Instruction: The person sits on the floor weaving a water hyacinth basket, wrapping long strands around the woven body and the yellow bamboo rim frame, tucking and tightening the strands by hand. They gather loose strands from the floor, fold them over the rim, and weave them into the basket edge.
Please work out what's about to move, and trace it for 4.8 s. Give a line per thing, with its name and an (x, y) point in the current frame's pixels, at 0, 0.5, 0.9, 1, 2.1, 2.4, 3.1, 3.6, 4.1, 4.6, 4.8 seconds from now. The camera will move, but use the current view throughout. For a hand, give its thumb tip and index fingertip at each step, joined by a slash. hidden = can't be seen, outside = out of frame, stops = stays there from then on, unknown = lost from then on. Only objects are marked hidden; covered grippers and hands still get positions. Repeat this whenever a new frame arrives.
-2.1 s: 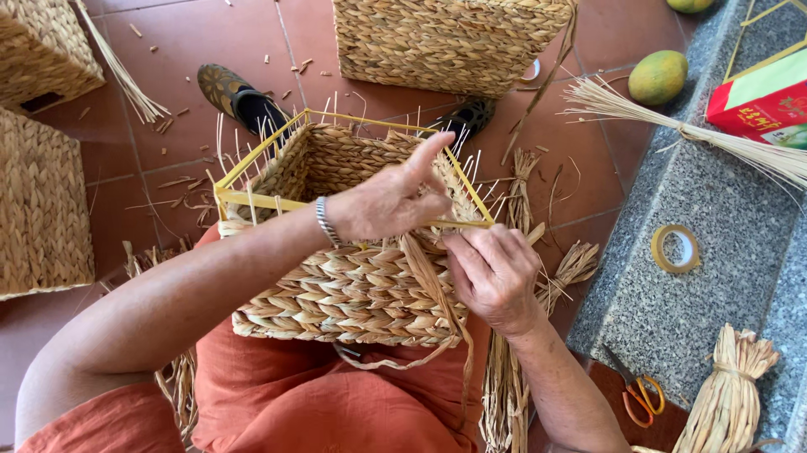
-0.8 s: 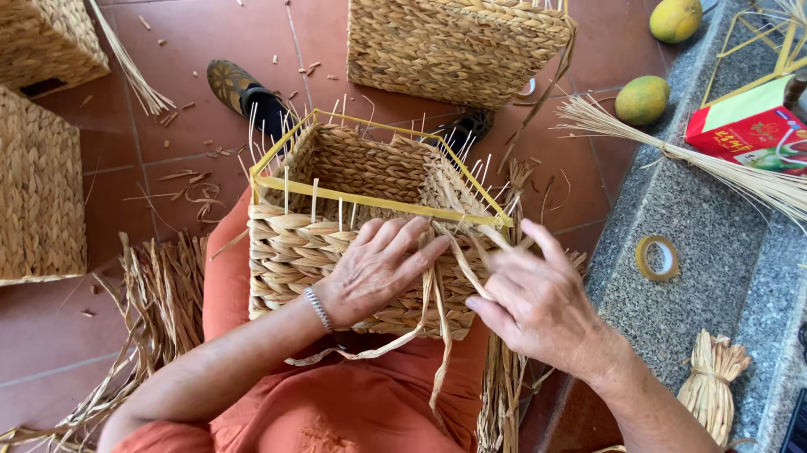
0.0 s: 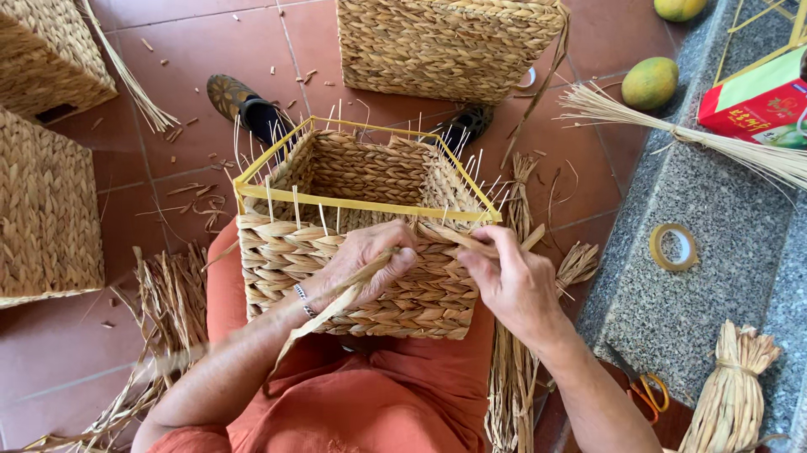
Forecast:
long water hyacinth weaving strand: (477, 244) (463, 233) (422, 254) (425, 263) (442, 319) (442, 319) (442, 319) (447, 279) (483, 272) stops
long water hyacinth weaving strand: (309, 325) (288, 334) (316, 351) (311, 334) (555, 221) (631, 289) (664, 452) (674, 452) (686, 452) (693, 443) (687, 439)
left hand: (418, 255)/(405, 255) (400, 244)/(392, 261) (403, 256)/(405, 240) (411, 253)/(412, 239) (434, 245)/(450, 227) (436, 240)/(441, 227) (440, 220)/(447, 195) (462, 222)/(468, 217) (450, 272)/(466, 243) (428, 261)/(443, 246) (436, 244)/(442, 237)
right hand: (464, 259)/(482, 239) (480, 224)/(488, 221) (413, 278)/(419, 270) (421, 297)/(426, 282) (437, 258)/(440, 252) (471, 236)/(494, 223) (462, 254)/(484, 257) (442, 286)/(448, 276) (492, 237)/(500, 224) (476, 231)/(502, 227) (476, 253)/(489, 253)

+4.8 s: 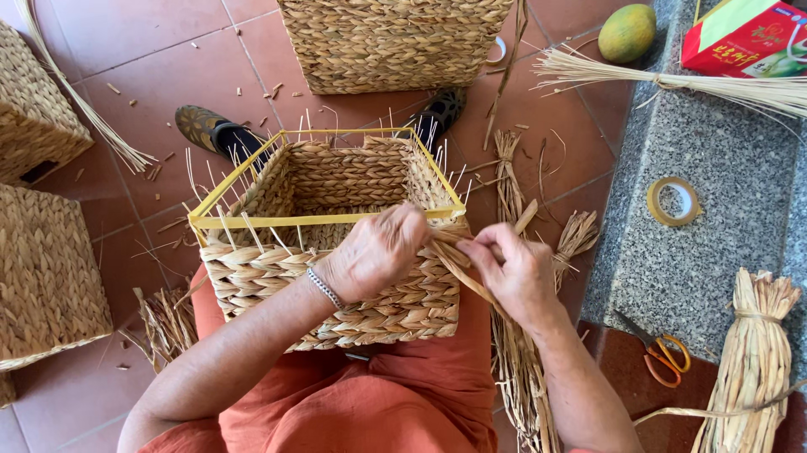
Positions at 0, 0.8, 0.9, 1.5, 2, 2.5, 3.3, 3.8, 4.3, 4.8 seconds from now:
woven basket with yellow rim frame: (328, 242) (327, 243) (326, 241) (342, 247) (347, 245) (355, 248) (365, 248) (368, 248) (369, 249) (402, 246)
long water hyacinth weaving strand: (681, 411) (689, 397) (688, 395) (439, 236) stops
left hand: (420, 240)/(423, 233) (441, 222)/(436, 216) (445, 221)/(439, 215) (380, 206)/(362, 218) (389, 218)/(388, 213) (370, 194)/(355, 201) (361, 202)/(358, 210) (312, 183)/(309, 200) (319, 198)/(324, 189) (363, 177)/(340, 170)
right hand: (462, 242)/(477, 240) (463, 215)/(462, 202) (467, 213)/(464, 203) (462, 203)/(461, 193) (441, 209)/(432, 200) (418, 203)/(416, 210) (440, 194)/(440, 200) (442, 187)/(440, 177) (371, 196)/(374, 203) (387, 174)/(391, 182)

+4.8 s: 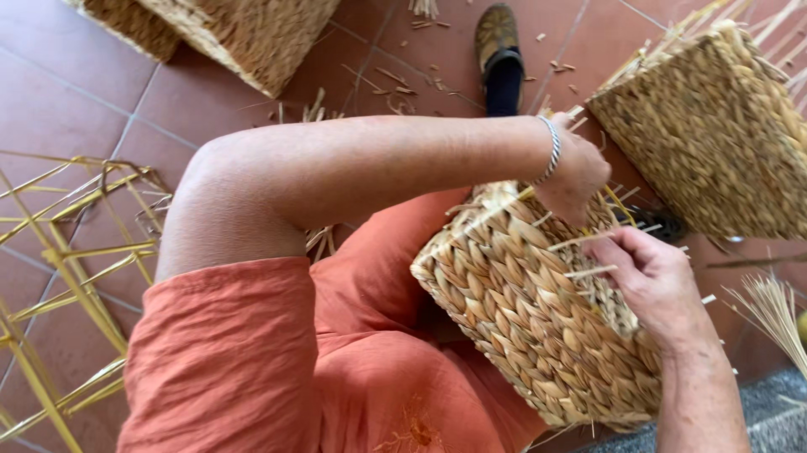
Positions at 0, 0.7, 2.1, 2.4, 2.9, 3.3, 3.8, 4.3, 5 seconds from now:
woven basket with yellow rim frame: (549, 302) (550, 282) (540, 282) (552, 287) (552, 287) (552, 287) (543, 266) (545, 263) (530, 254)
dried water hyacinth strip: hidden hidden (350, 140) (328, 130) (480, 295) (555, 442) (636, 376) (598, 333) (595, 340)
left hand: (575, 220)/(559, 192) (334, 179)/(314, 166) (335, 166)/(338, 159) (318, 143)/(320, 139) (435, 303)/(446, 310) (502, 335)/(523, 325) (581, 321)/(619, 314) (566, 323)/(595, 322) (552, 318)/(575, 320)
right hand: (600, 244)/(589, 248) (633, 266)/(621, 266) (650, 259)/(658, 258) (550, 298)/(557, 293) (508, 306)/(506, 268) outside (648, 405)/(662, 401) (599, 344)/(609, 347) (583, 324)/(601, 340)

